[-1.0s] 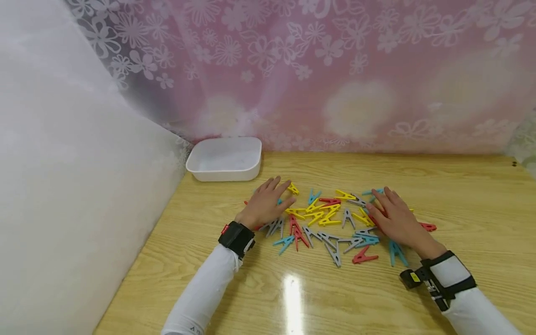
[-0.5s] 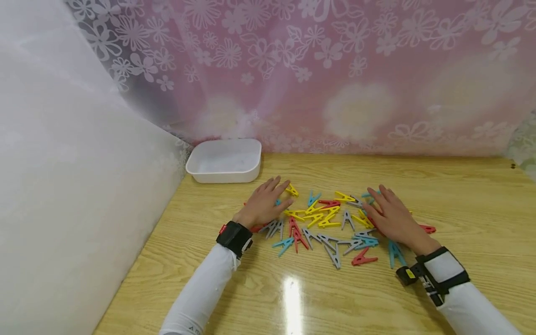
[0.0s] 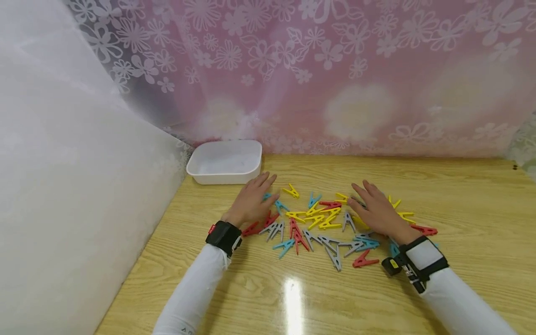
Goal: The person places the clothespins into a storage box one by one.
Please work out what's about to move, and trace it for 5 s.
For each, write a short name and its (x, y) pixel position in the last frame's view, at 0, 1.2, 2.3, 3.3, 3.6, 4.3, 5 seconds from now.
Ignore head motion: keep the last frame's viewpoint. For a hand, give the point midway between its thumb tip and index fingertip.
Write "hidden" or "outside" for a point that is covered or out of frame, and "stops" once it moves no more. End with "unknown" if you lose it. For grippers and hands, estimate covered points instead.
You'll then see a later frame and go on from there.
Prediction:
white plastic storage box: (225, 162) (225, 162) (224, 162) (246, 161) (258, 161) (286, 160) (307, 161)
right hand: (355, 193) (322, 186) unknown

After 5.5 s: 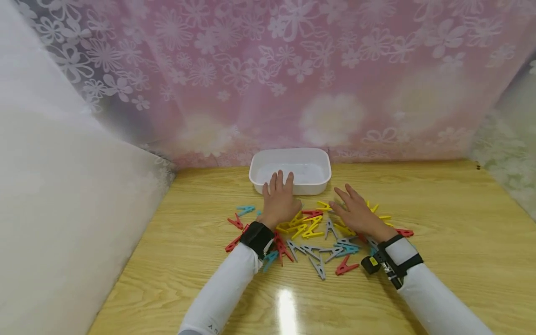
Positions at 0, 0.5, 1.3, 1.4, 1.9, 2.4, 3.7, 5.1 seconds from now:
white plastic storage box: (291, 170) (292, 171) (292, 170) (293, 171) (297, 175) (297, 177) (306, 181) (306, 180)
left hand: (299, 183) (264, 163) (269, 154) (268, 154) (264, 165) (263, 172) (277, 197) (282, 173)
right hand: (336, 196) (330, 189) (319, 188) (319, 186) (331, 181) (324, 180) (334, 169) (361, 188)

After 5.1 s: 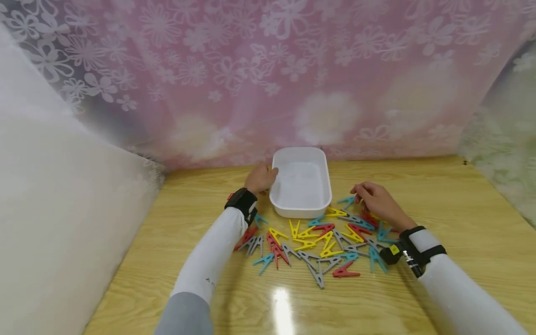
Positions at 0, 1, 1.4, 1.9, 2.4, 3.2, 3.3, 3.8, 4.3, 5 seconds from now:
blue clothespin: (348, 201) (348, 201) (348, 201) (346, 202) (345, 174) (306, 191) stops
right hand: (356, 189) (355, 193) (346, 203) (341, 205) (337, 174) (305, 186) (305, 187) (321, 176) (361, 184) (367, 204)

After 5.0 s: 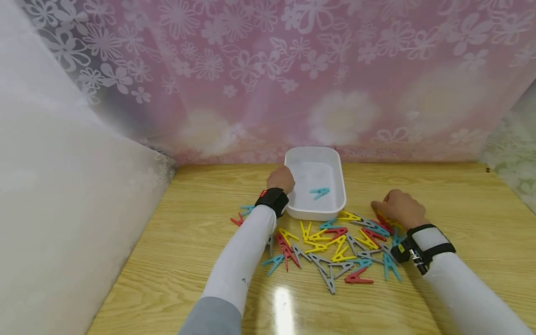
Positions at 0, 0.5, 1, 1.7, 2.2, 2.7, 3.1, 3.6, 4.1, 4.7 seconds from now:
yellow clothespin: hidden hidden (324, 177) (313, 204) stops
yellow clothespin: (398, 223) (398, 223) (398, 223) (398, 223) (398, 223) (398, 223) (398, 223) (398, 220) (359, 185) (322, 206)
right hand: (382, 208) (373, 184) (324, 180) (318, 192) (338, 184) (379, 195) (400, 215) (403, 223) (364, 192) (334, 196)

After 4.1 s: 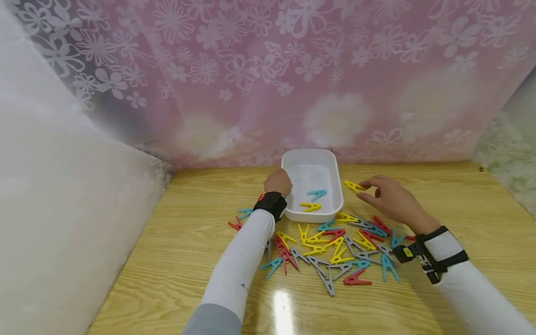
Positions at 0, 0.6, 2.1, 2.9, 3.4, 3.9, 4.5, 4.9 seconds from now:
yellow clothespin: (355, 187) (319, 208) stops
blue clothespin: (396, 240) hidden (397, 237) (370, 203) (300, 201) (296, 208) stops
right hand: (361, 193) (331, 198) (399, 231) (378, 207) (312, 201) (321, 199) (384, 210) (416, 235)

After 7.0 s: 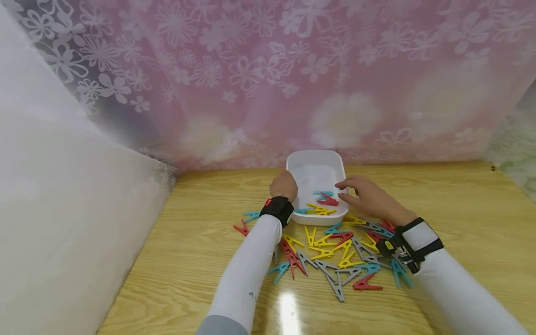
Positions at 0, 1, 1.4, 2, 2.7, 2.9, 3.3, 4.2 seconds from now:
red clothespin: (389, 225) (387, 217) (382, 215) (325, 186) (310, 197) stops
gray clothespin: (369, 225) (369, 225) (369, 225) (369, 225) (369, 225) (369, 225) (369, 225) (362, 190)
right hand: (342, 193) (384, 220) (382, 215) (326, 188) (344, 187) (363, 196) (365, 218) (359, 194)

